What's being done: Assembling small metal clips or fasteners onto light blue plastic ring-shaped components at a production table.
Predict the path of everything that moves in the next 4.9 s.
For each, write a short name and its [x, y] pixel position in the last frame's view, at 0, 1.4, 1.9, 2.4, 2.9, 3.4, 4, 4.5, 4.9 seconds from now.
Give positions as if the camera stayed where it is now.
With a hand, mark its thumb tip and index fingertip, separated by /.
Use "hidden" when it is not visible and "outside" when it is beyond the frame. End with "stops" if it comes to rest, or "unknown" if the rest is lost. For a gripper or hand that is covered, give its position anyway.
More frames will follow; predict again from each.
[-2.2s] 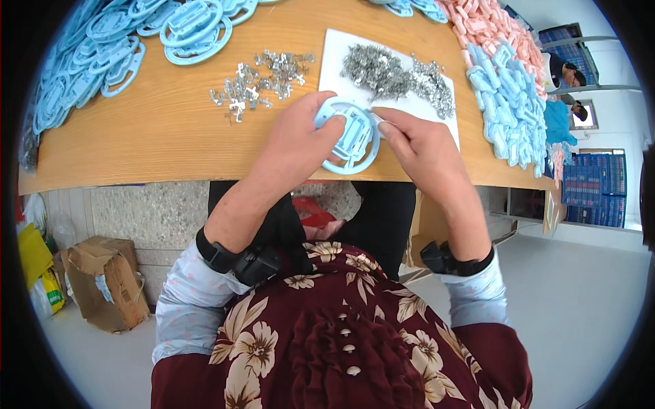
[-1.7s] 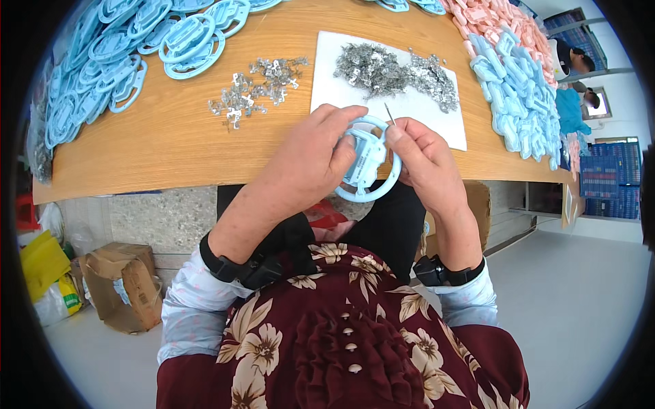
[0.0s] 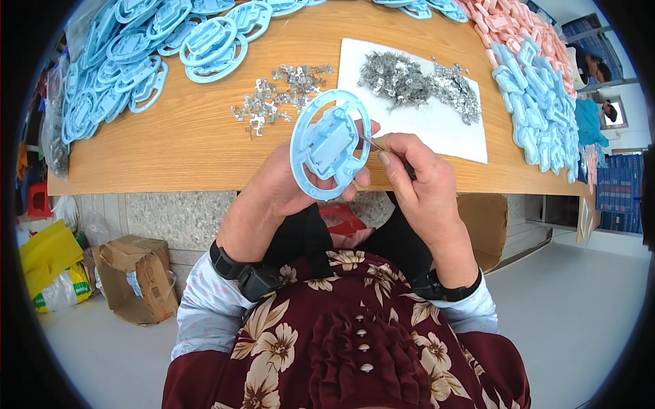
light blue plastic ring: [331, 143] [345, 147] [358, 155] [355, 155] [357, 155] [355, 152] [352, 160] [360, 161] [342, 162]
thin metal pick tool: [383, 149] [391, 162] [400, 147] [367, 141] hidden hidden [406, 147] [392, 119] [381, 100]
small metal clip: hidden hidden hidden hidden hidden hidden hidden [441, 126] [432, 107]
left hand: [325, 115]/[370, 128] [350, 136]/[378, 140] [353, 145]/[345, 113] [356, 150]/[345, 117] [356, 151]/[346, 118] [346, 140]/[343, 116] [348, 139]/[382, 145] [362, 146]/[382, 142] [321, 152]/[326, 121]
right hand: [388, 156]/[381, 144] [391, 163]/[388, 157] [402, 152]/[399, 142] [385, 156]/[381, 146] [385, 154]/[381, 145] [400, 136]/[394, 124] [385, 153]/[394, 150] [427, 147]/[419, 148] [416, 131]/[404, 124]

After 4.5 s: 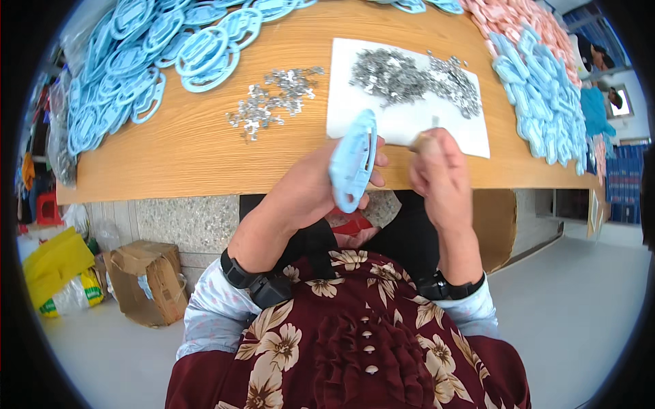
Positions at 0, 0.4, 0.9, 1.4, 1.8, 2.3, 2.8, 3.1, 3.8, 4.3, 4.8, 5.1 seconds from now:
light blue plastic ring: [354, 161] [335, 163] [331, 155] [334, 163] [344, 160] [352, 150] [348, 149] [346, 150] [349, 150] [360, 155] [373, 170] [335, 147]
thin metal pick tool: [384, 117] [374, 98] [362, 80] [393, 107] [401, 114] [405, 121] [409, 127] [403, 128] [390, 131] [426, 119] [437, 129] [434, 128]
small metal clip: [435, 122] [426, 102] hidden hidden hidden hidden hidden hidden hidden hidden hidden hidden
small metal clip: hidden hidden hidden [362, 111] [360, 112] [365, 105] [373, 120] [366, 121] hidden hidden hidden hidden
left hand: [354, 146]/[377, 140] [314, 154]/[319, 122] [316, 147]/[322, 113] [333, 112]/[346, 118] [350, 112]/[354, 116] [357, 107]/[355, 111] [338, 109]/[351, 111] [335, 110]/[348, 112] [335, 111]/[349, 111] [341, 115]/[360, 108] [359, 145]/[372, 120] [334, 122]/[370, 122]
right hand: [421, 144]/[413, 145] [410, 128]/[399, 121] [368, 91]/[366, 82] [366, 117]/[372, 106] [368, 117]/[373, 115] [373, 106]/[373, 110] [382, 120]/[384, 120] [370, 133]/[375, 129] [382, 137]/[376, 116] [393, 130]/[378, 130] [406, 134]/[386, 142] [380, 131]/[384, 113]

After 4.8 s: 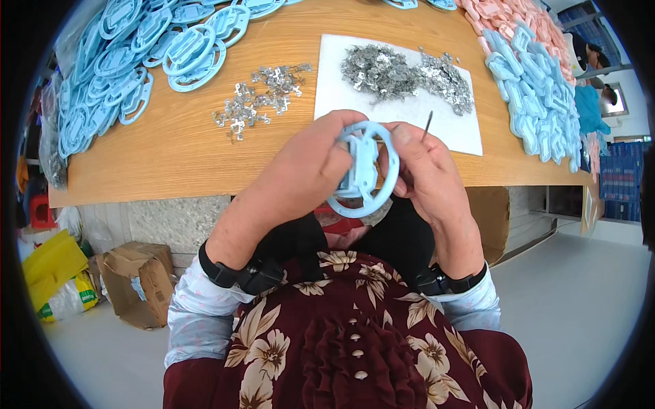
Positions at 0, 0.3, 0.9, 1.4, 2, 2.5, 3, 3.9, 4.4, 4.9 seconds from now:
light blue plastic ring: [360, 169] [321, 146] [324, 149] [409, 181] hidden hidden hidden hidden hidden hidden
light blue plastic ring: [189, 48] [189, 48] [189, 48] [189, 48] [186, 48] [180, 24] [371, 124] [334, 170] [330, 170] [313, 179]
thin metal pick tool: [427, 126] [423, 125] [416, 124] hidden hidden hidden [435, 140] [441, 129] [444, 124] [335, 131]
left hand: [346, 144]/[360, 117] [319, 120]/[357, 120] [321, 129]/[365, 136] [388, 162]/[408, 179] [218, 54]/[185, 35] [177, 35]/[157, 11] [339, 132]/[352, 89] [328, 127]/[334, 97] [327, 125]/[338, 106] [314, 131]/[325, 138]
right hand: [394, 131]/[374, 140] [368, 129]/[371, 110] [376, 140]/[367, 129] [453, 167]/[442, 167] [501, 195]/[498, 191] [440, 158]/[440, 152] [401, 148]/[387, 135] [379, 102]/[386, 86] [426, 114]/[425, 104] [353, 131]/[354, 122]

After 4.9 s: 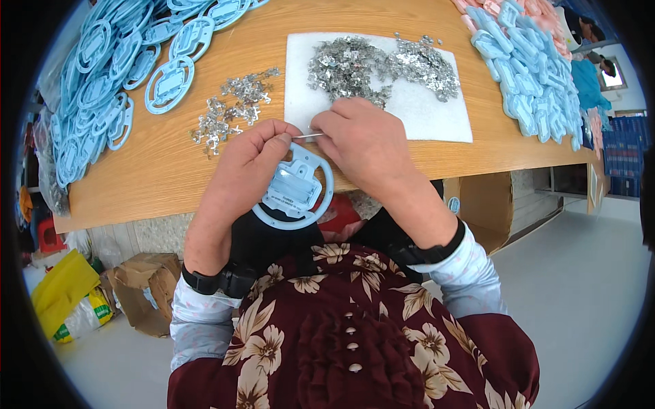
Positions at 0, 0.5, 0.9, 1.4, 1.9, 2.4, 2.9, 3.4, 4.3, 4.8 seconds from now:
light blue plastic ring: [291, 186] [291, 193] [284, 189] [287, 187] [275, 197] [240, 204] [230, 202] [251, 204] [257, 177] [260, 152]
thin metal pick tool: [309, 135] [388, 135] [400, 119] [355, 108] [309, 100] [266, 95] [289, 124] [334, 119] [363, 107] [381, 103]
small metal clip: hidden hidden hidden hidden hidden hidden [269, 134] [287, 132] [326, 125] [336, 126]
left hand: [287, 138]/[300, 143] [290, 141]/[303, 147] [284, 133]/[299, 135] [280, 131]/[298, 134] [270, 143]/[291, 140] [249, 150]/[268, 155] [253, 133]/[274, 146] [277, 133]/[289, 147] [270, 117]/[285, 123] [251, 127]/[265, 106]
right hand: [327, 133]/[328, 123] [387, 142]/[388, 130] [388, 123]/[387, 111] [392, 119]/[399, 116] [330, 165]/[327, 161] [276, 100]/[274, 92] [283, 135]/[280, 119] [313, 144]/[310, 126] [330, 137]/[332, 130] [343, 140]/[338, 136]

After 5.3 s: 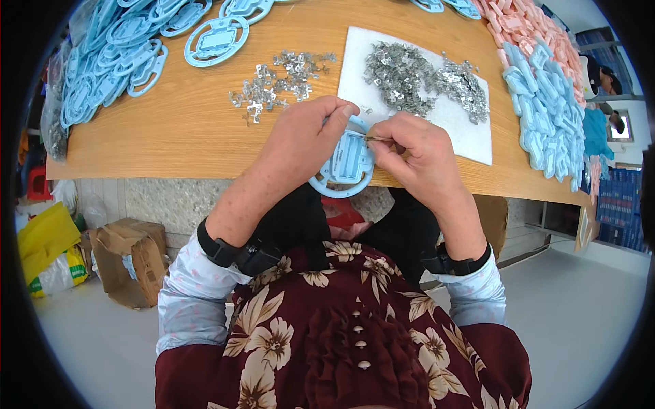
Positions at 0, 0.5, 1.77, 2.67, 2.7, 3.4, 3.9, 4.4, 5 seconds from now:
light blue plastic ring: [342, 156] [341, 158] [340, 156] [346, 151] [349, 151] [340, 138] [369, 134] [378, 165] [373, 166]
thin metal pick tool: [379, 139] [366, 135] [387, 144] [392, 133] [397, 129] [372, 142] [416, 179] hidden hidden
left hand: [350, 110]/[350, 111] [348, 113]/[349, 114] [339, 145]/[346, 120] [338, 129]/[354, 110] [339, 129]/[356, 110] [354, 125]/[373, 108] [360, 121]/[366, 103] [383, 147]/[383, 130] [378, 144]/[381, 126]
right hand: [375, 145]/[376, 139] [375, 141]/[379, 137] [390, 158]/[380, 133] [391, 149]/[389, 136] [393, 148]/[388, 137] [379, 153]/[370, 128] [380, 190]/[394, 157] [462, 139]/[461, 134] [471, 127]/[471, 123]

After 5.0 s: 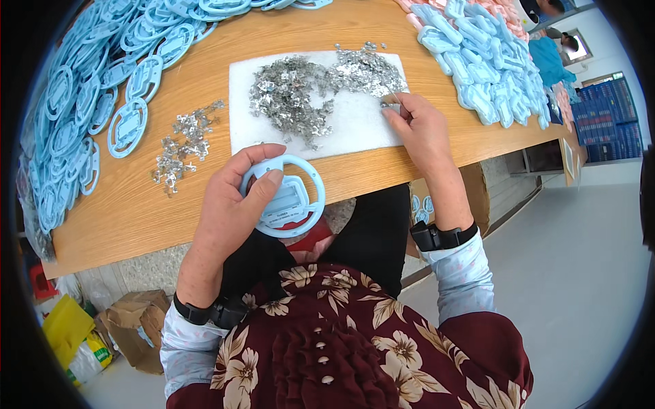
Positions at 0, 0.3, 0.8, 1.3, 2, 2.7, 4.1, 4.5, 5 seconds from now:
light blue plastic ring: [283, 196] [281, 194] [277, 184] [273, 171] [281, 173] [280, 172] [282, 169] [289, 166] [309, 173]
thin metal pick tool: hidden hidden [380, 104] [317, 126] [297, 148] hidden hidden hidden [342, 123]
small metal clip: [385, 104] [384, 104] [352, 123] [294, 146] hidden hidden hidden hidden hidden
left hand: [277, 174]/[280, 153] [274, 171]/[277, 152] [268, 172]/[267, 149] [266, 162]/[258, 134] [272, 162]/[265, 138] [271, 159]/[264, 136] [255, 168]/[258, 135] [253, 162]/[260, 133] [281, 157]/[287, 120]
right hand: [392, 110]/[392, 105] [388, 108]/[390, 104] [360, 122]/[361, 124] [298, 150]/[303, 152] [307, 160]/[295, 141] [321, 162]/[303, 149] [310, 143]/[299, 143] [321, 140]/[309, 144] [339, 142]/[325, 145]

